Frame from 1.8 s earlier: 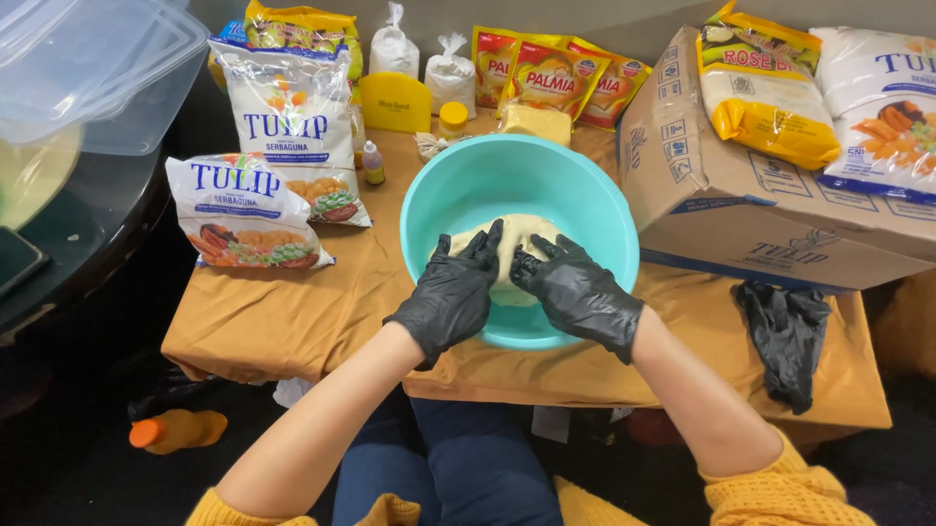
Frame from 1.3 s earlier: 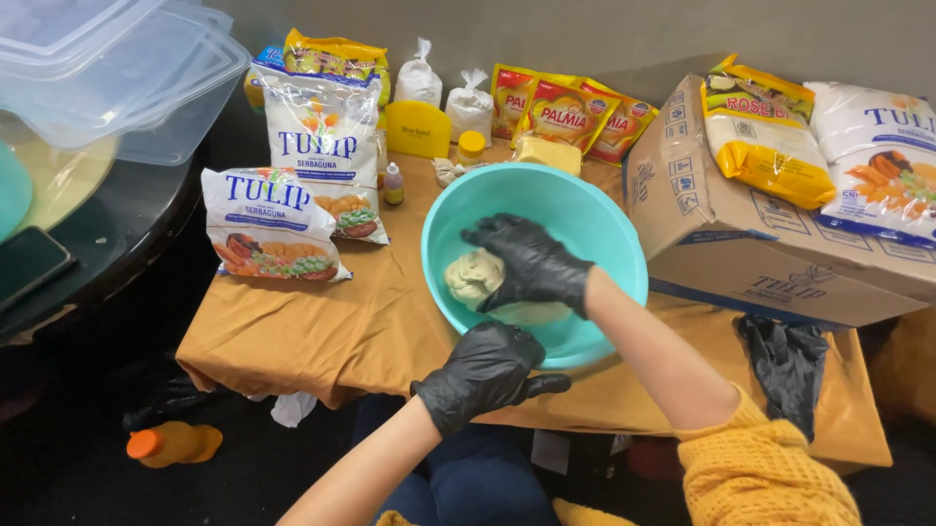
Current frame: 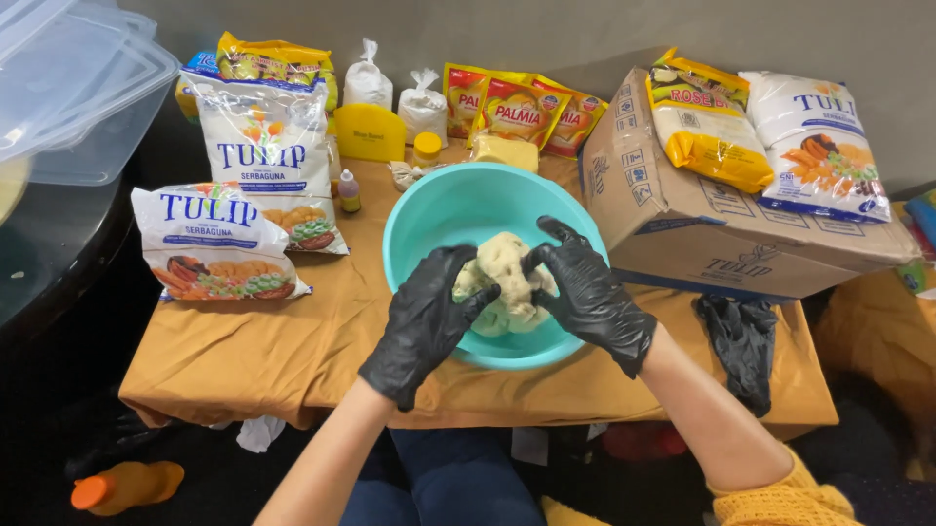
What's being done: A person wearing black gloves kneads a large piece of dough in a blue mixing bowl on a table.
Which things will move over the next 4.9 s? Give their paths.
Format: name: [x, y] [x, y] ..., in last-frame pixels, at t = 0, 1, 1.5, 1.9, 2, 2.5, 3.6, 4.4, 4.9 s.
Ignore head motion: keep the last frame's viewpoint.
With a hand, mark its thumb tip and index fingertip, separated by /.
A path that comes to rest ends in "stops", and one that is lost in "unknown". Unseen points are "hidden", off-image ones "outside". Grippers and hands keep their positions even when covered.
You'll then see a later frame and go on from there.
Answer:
large piece of pale dough: [500, 283] [503, 289] [474, 293] [487, 281] [493, 281] [516, 264] [479, 275] [488, 278] [499, 285]
left hand: [500, 291]/[478, 260] [484, 309]/[456, 274] [520, 376]/[490, 368] [526, 377]/[479, 369] [525, 378]/[477, 372] [532, 381]/[490, 375] [519, 383]/[490, 358] [530, 383]/[480, 372] [534, 376]/[491, 360]
right hand: [525, 296]/[520, 262] [497, 277]/[487, 239] [454, 260]/[452, 240] [436, 318]/[417, 273] [459, 320]/[429, 288] [519, 241]/[507, 202] [478, 294]/[491, 293] [438, 303]/[444, 251] [525, 232]/[516, 272]

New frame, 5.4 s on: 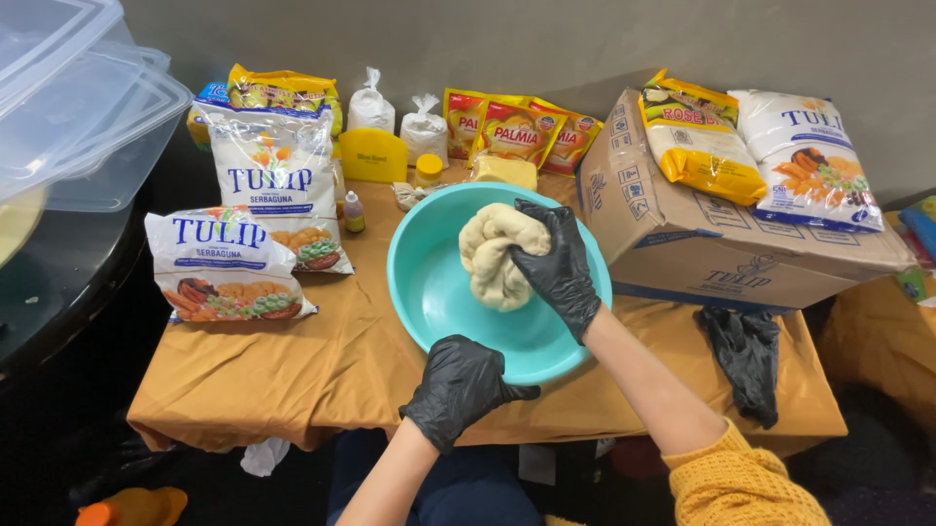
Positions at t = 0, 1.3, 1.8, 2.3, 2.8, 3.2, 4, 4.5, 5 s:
large piece of pale dough: [502, 256] [481, 293] [475, 284] [491, 299] [494, 294] [503, 288] [501, 278] [486, 280] [492, 281]
left hand: [539, 389]/[491, 377] [534, 389]/[498, 363] [534, 386]/[500, 365] [517, 330]/[486, 294] [517, 280]/[452, 266] [510, 264]/[470, 257] [492, 298]/[501, 265] [462, 309]/[443, 313] [475, 242]/[450, 234]
right hand: [502, 248]/[517, 211] [489, 343]/[453, 303] [468, 278]/[442, 246] [511, 272]/[534, 237] [496, 291]/[554, 245] [511, 263]/[539, 249] [533, 278]/[509, 254] [534, 268]/[515, 248] [526, 294]/[515, 265]

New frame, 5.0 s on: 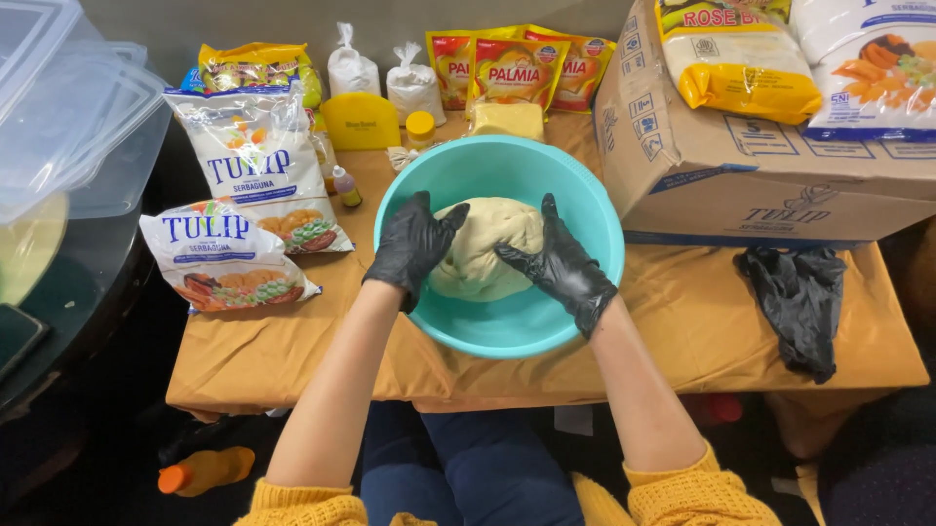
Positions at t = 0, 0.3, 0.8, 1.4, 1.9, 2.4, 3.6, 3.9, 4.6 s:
large piece of pale dough: [487, 248] [487, 248] [496, 235] [489, 249] [474, 256] [493, 243] [461, 264] [477, 275] [456, 278]
left hand: [459, 211]/[436, 203] [498, 225]/[446, 229] [480, 238]/[463, 215] [470, 250]/[479, 223] [487, 308]/[443, 227] [489, 258]/[466, 179] [561, 348]/[536, 353] [558, 356]/[533, 357] [558, 348]/[530, 346]
right hand: [527, 258]/[514, 227] [499, 278]/[544, 195] [542, 246]/[502, 191] [486, 304]/[468, 300] [478, 313]/[476, 217] [483, 283]/[510, 196] [425, 283]/[414, 227] [519, 309]/[477, 283] [462, 312]/[448, 268]

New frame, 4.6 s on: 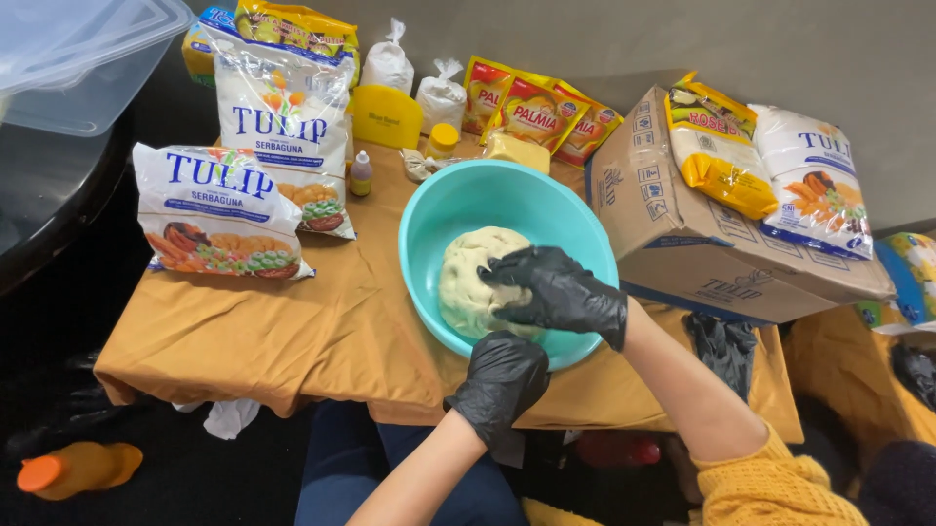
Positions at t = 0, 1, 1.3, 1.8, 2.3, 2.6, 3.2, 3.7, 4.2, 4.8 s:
large piece of pale dough: [487, 281] [519, 251] [501, 265] [495, 266] [498, 280] [504, 285] [506, 288] [493, 262] [491, 273] [497, 281]
left hand: [553, 366]/[523, 361] [552, 364]/[528, 346] [549, 367]/[525, 351] [547, 364]/[524, 355] [544, 361]/[522, 356] [552, 370]/[523, 365] [549, 376]/[527, 367] [555, 380]/[531, 362] [566, 381]/[539, 353] [575, 380]/[548, 339]
right hand: [489, 314]/[478, 270] [526, 234]/[543, 200] [517, 272]/[526, 239] [500, 260]/[514, 245] [516, 301]/[515, 299] [492, 267]/[498, 238] [491, 279]/[493, 247] [501, 262]/[505, 244] [471, 309]/[467, 218] [511, 327]/[476, 267]

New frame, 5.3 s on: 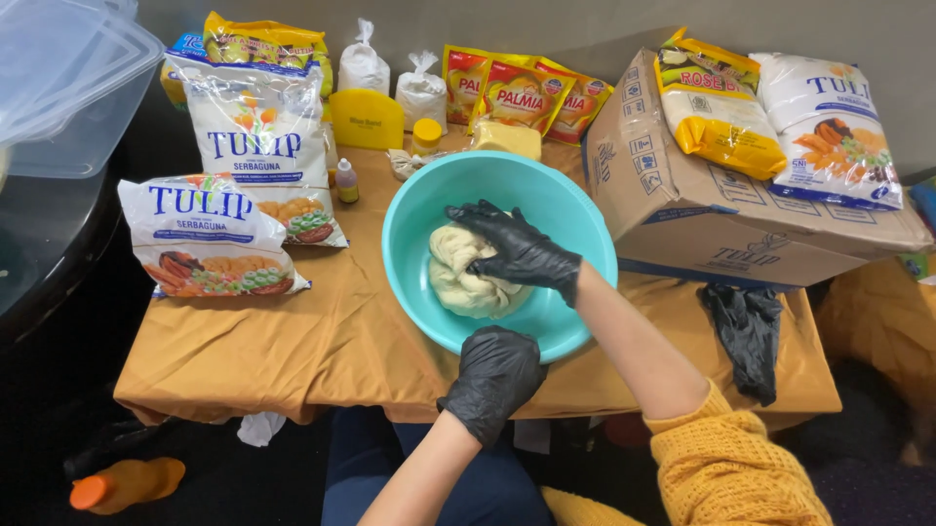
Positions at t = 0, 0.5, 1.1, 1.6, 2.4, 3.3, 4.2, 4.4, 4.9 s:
large piece of pale dough: [477, 269] [488, 257] [499, 265] [507, 236] [504, 269] [507, 280] [497, 275] stops
left hand: [584, 372]/[553, 319] [542, 290]/[509, 248] [523, 242]/[476, 240] [505, 239]/[488, 212] [485, 300]/[480, 279] [494, 298]/[487, 230] [468, 247]/[465, 236] [475, 273]/[485, 231] [493, 299]/[491, 271]
right hand: [467, 264]/[451, 209] [522, 240]/[547, 223] [497, 260]/[540, 222] [509, 246]/[552, 198] [548, 242]/[534, 235] [549, 254]/[535, 221] [519, 263]/[521, 227] [513, 260]/[517, 213] [529, 264]/[508, 249]

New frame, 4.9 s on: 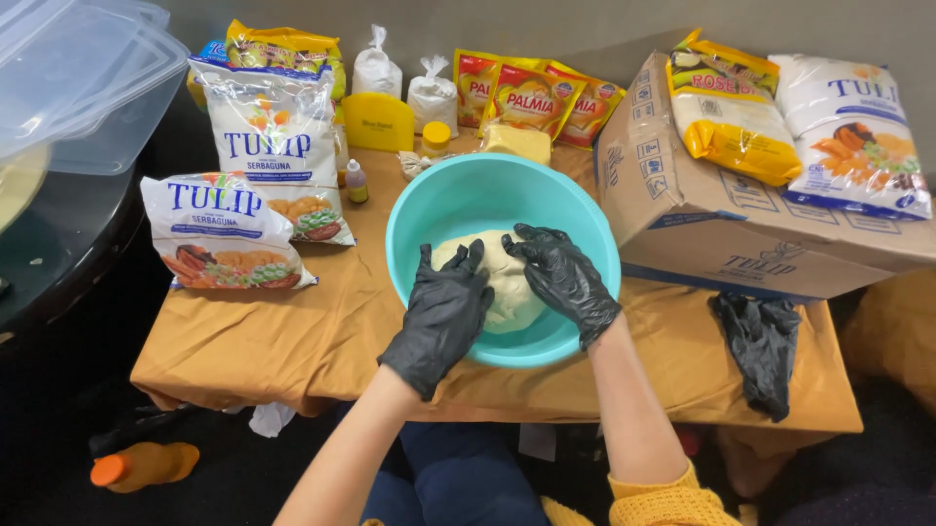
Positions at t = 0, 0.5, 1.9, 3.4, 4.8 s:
large piece of pale dough: [497, 279] [468, 284] [492, 275] [478, 277] [490, 283]
left hand: [492, 300]/[492, 273] [523, 383]/[488, 353] [533, 378]/[488, 349] [532, 379]/[480, 356] [534, 376]/[480, 352]
right hand: [528, 267]/[507, 250] [465, 306]/[457, 240] [539, 301]/[535, 284] [433, 324]/[412, 275] [431, 304]/[421, 229]

